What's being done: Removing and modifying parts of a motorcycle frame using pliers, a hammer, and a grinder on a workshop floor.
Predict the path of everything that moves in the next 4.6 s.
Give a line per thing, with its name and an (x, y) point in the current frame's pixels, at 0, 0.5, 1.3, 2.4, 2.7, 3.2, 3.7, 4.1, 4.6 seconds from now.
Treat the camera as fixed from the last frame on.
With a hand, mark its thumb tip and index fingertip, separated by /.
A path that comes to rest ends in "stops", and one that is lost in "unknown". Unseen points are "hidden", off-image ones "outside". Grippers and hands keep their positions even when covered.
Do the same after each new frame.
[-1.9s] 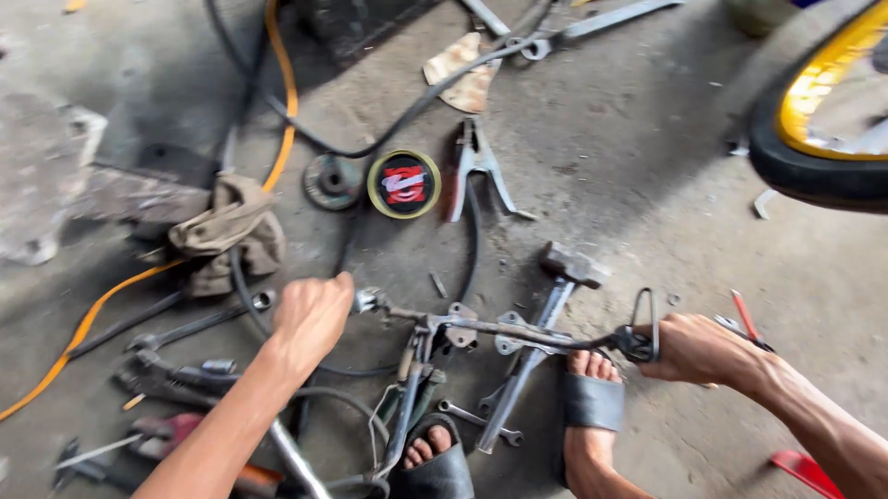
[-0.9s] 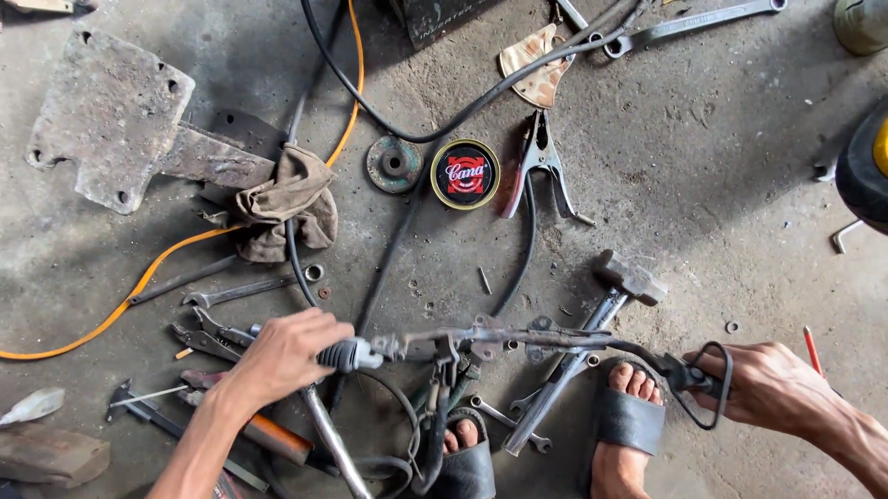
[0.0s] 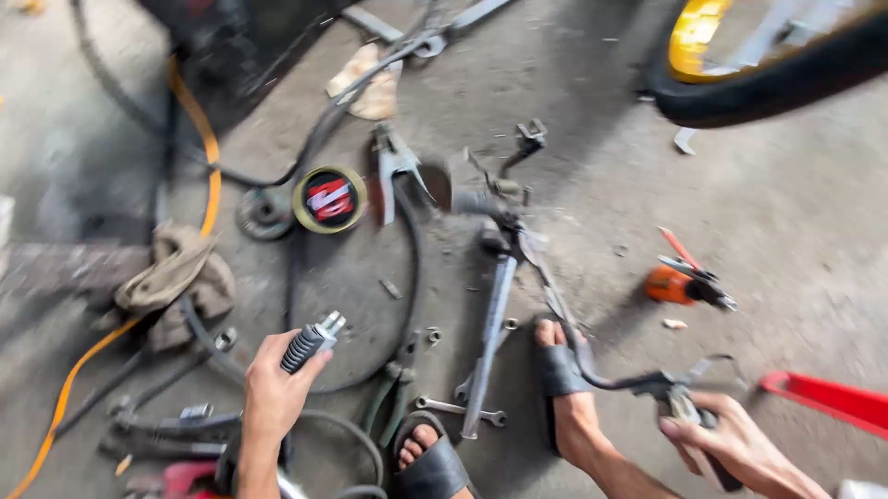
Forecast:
metal footrest bar with kickstand: (534, 263) (579, 246) (566, 238) (530, 260) stops
silver footpeg with ribbed rubber: (311, 344) (385, 319) stops
green-handled pliers: (395, 381) (395, 381) (395, 381) (422, 410) (517, 432) (560, 410) (597, 371) (603, 368) (574, 407)
left hand: (325, 356)/(308, 336) (454, 395)/(457, 344) (464, 427)/(446, 425) (432, 429)/(411, 390) (542, 478)/(512, 470) (572, 443)/(560, 444) (597, 392)/(581, 406) (604, 398)/(597, 414) (584, 452)/(585, 442)
right hand: (659, 421)/(684, 439) (593, 397)/(602, 384) (581, 404)/(590, 382) (602, 409)/(575, 387) (603, 408)/(575, 384) (610, 385)/(582, 405) (605, 385)/(595, 412) (600, 386)/(584, 408) (611, 381)/(587, 422)

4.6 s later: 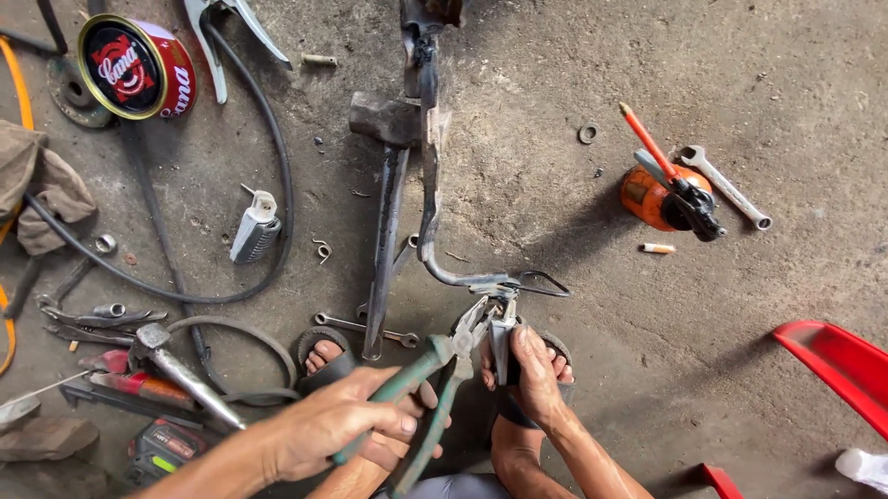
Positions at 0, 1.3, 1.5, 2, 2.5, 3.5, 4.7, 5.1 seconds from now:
green-handled pliers: (444, 363) (434, 360) (437, 360) (445, 358) (427, 369) (431, 353) (453, 383) (460, 365)
left hand: (417, 430)/(434, 412) (397, 419)/(408, 405) (401, 421)/(404, 403) (412, 433)/(416, 401) (407, 438)/(405, 419) (414, 399)/(401, 399) (398, 449)/(439, 421) (418, 397)/(435, 395)
right hand: (515, 328)/(485, 367) (497, 332)/(499, 312) (494, 334)/(497, 315) (495, 334)/(499, 317) (512, 334)/(500, 315) (509, 333)/(498, 317) (523, 337)/(506, 308) (521, 335)/(504, 307)

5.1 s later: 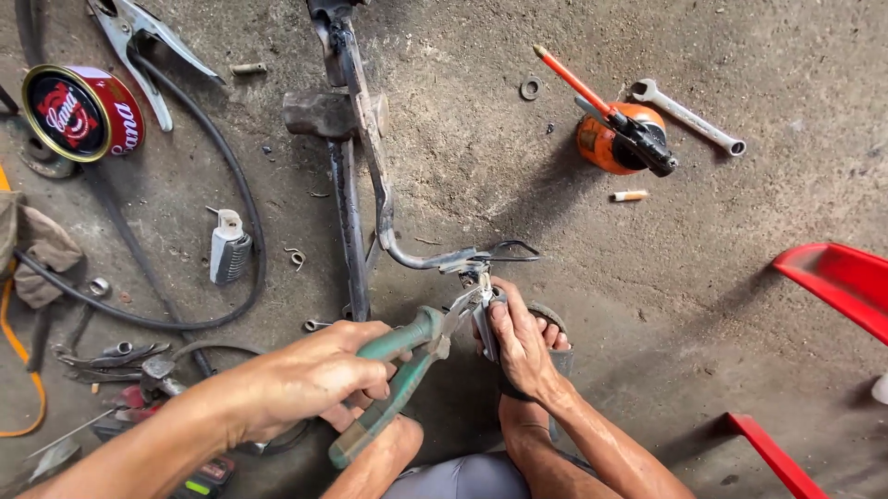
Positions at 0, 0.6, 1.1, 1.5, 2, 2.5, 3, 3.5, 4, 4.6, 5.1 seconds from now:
green-handled pliers: (422, 342) (428, 336) (421, 341) (393, 351) (431, 340) (428, 347) (398, 331) (409, 351) (419, 314) (417, 323) (410, 329)
left hand: (386, 381)/(406, 377) (396, 381)/(419, 366) (386, 404)/(401, 388) (396, 407)/(384, 418) (423, 374)/(432, 390) (426, 380)/(404, 403) (382, 380)/(352, 372) (399, 406)/(407, 391) (398, 360)/(379, 363) (392, 381)/(379, 366) (389, 375)/(387, 372)
right hand: (497, 305)/(482, 281) (495, 308)/(484, 282) (496, 305)/(480, 284) (503, 304)/(488, 284) (481, 328)/(496, 279) (486, 350)/(493, 283) (488, 346)/(494, 280) (482, 328)/(492, 274) (482, 329)/(490, 273) (481, 327)/(493, 266) (496, 315)/(490, 265)

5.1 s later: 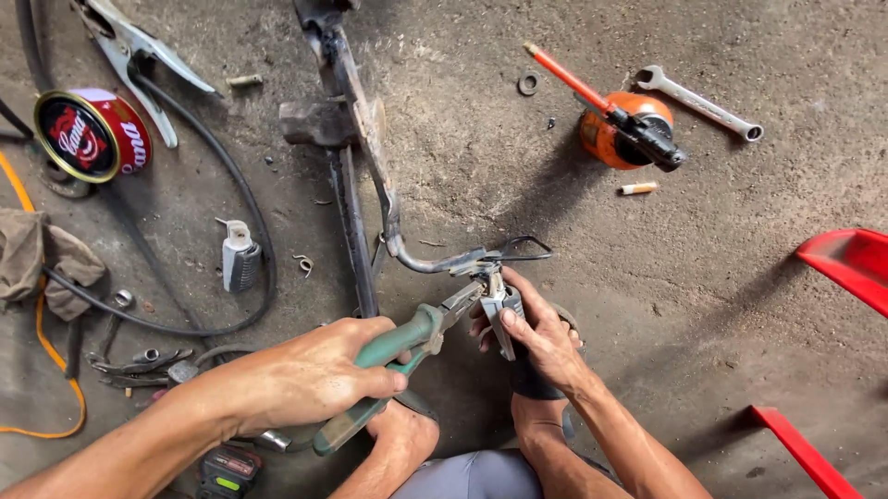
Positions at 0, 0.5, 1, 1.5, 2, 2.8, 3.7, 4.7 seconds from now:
metal footrest bar with kickstand: (370, 143) (365, 142) (367, 144) (363, 152) (379, 136) (438, 136) (400, 161) (413, 195)
green-handled pliers: (419, 337) (438, 333) (427, 332) (412, 338) (424, 357) (448, 335) (437, 390) (496, 374)
left hand: (400, 383)/(398, 380) (424, 394)/(420, 383) (409, 397)/(417, 377) (379, 407)/(389, 352) (394, 407)/(410, 389) (423, 360)/(469, 346) (410, 418)/(441, 406) (467, 380)/(480, 387)
right hand: (506, 317)/(500, 266) (509, 304)/(489, 273) (505, 305)/(488, 271) (500, 306)/(484, 276) (505, 287)/(500, 274) (536, 285)/(536, 261) (504, 321)/(484, 330) (519, 346)/(495, 344)

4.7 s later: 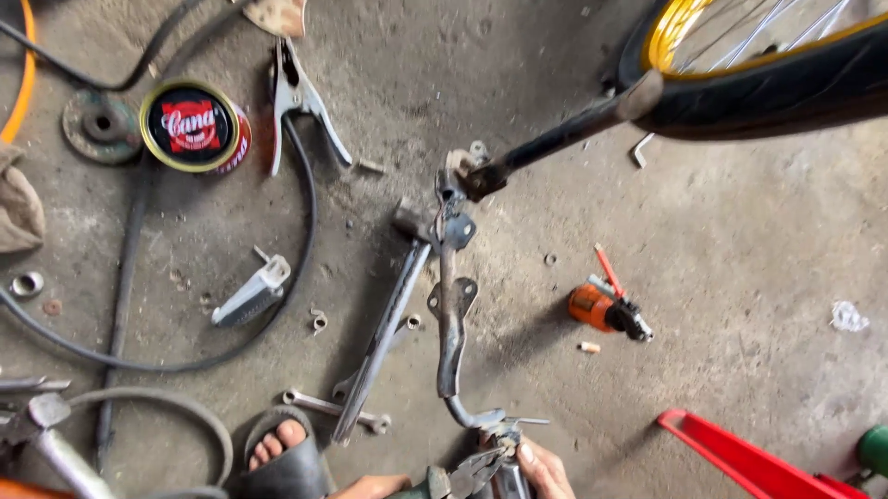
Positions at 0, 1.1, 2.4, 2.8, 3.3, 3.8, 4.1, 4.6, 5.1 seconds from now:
metal footrest bar with kickstand: (450, 294) (431, 343) (394, 331) (388, 332) (391, 327) (386, 326) stops
green-handled pliers: (441, 485) outside outside outside outside outside outside stops
left hand: (412, 489)/outside outside outside outside outside outside outside outside outside
right hand: (519, 445)/(484, 444) (536, 490)/outside (485, 474)/(468, 456) (481, 474)/(467, 463) (480, 473)/(465, 456) (476, 475)/(463, 457) (477, 476)/(462, 456) (477, 474)/(462, 457) (472, 475)/(460, 472)

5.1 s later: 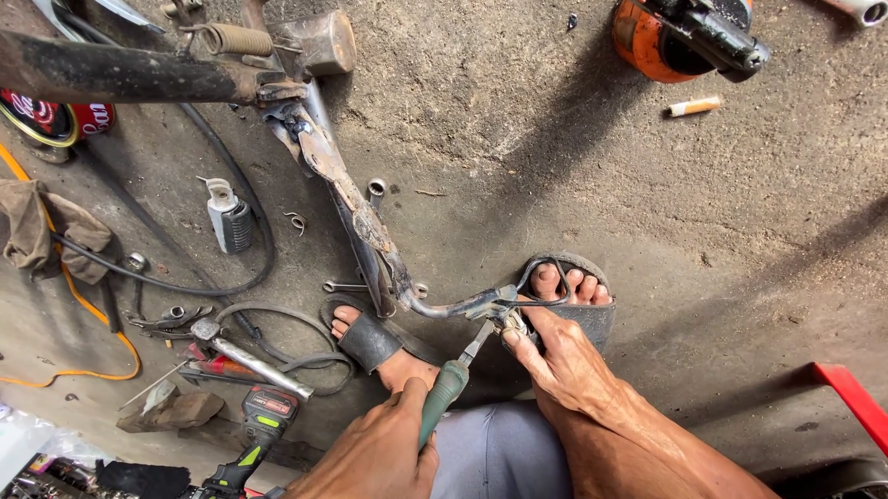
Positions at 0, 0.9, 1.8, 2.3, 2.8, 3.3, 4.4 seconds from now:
metal footrest bar with kickstand: (357, 208) (368, 199) (404, 190) (404, 190) (380, 145) (398, 147) (382, 154)
green-handled pliers: (448, 384) (439, 381) (436, 357) (428, 375) (409, 357) (423, 389) (426, 374)
left hand: (430, 448)/(422, 415) (409, 446)/(431, 396) (404, 389)/(419, 360) (409, 409)/(409, 399) (406, 403)/(396, 396) (411, 451)/(433, 422) (399, 429)/(412, 409)
right hand: (513, 333)/(513, 324) (516, 334)/(514, 308) (521, 355)/(529, 303) (513, 358)/(521, 304) (528, 328)/(523, 288) (517, 309)/(503, 282) (511, 315)/(505, 282)

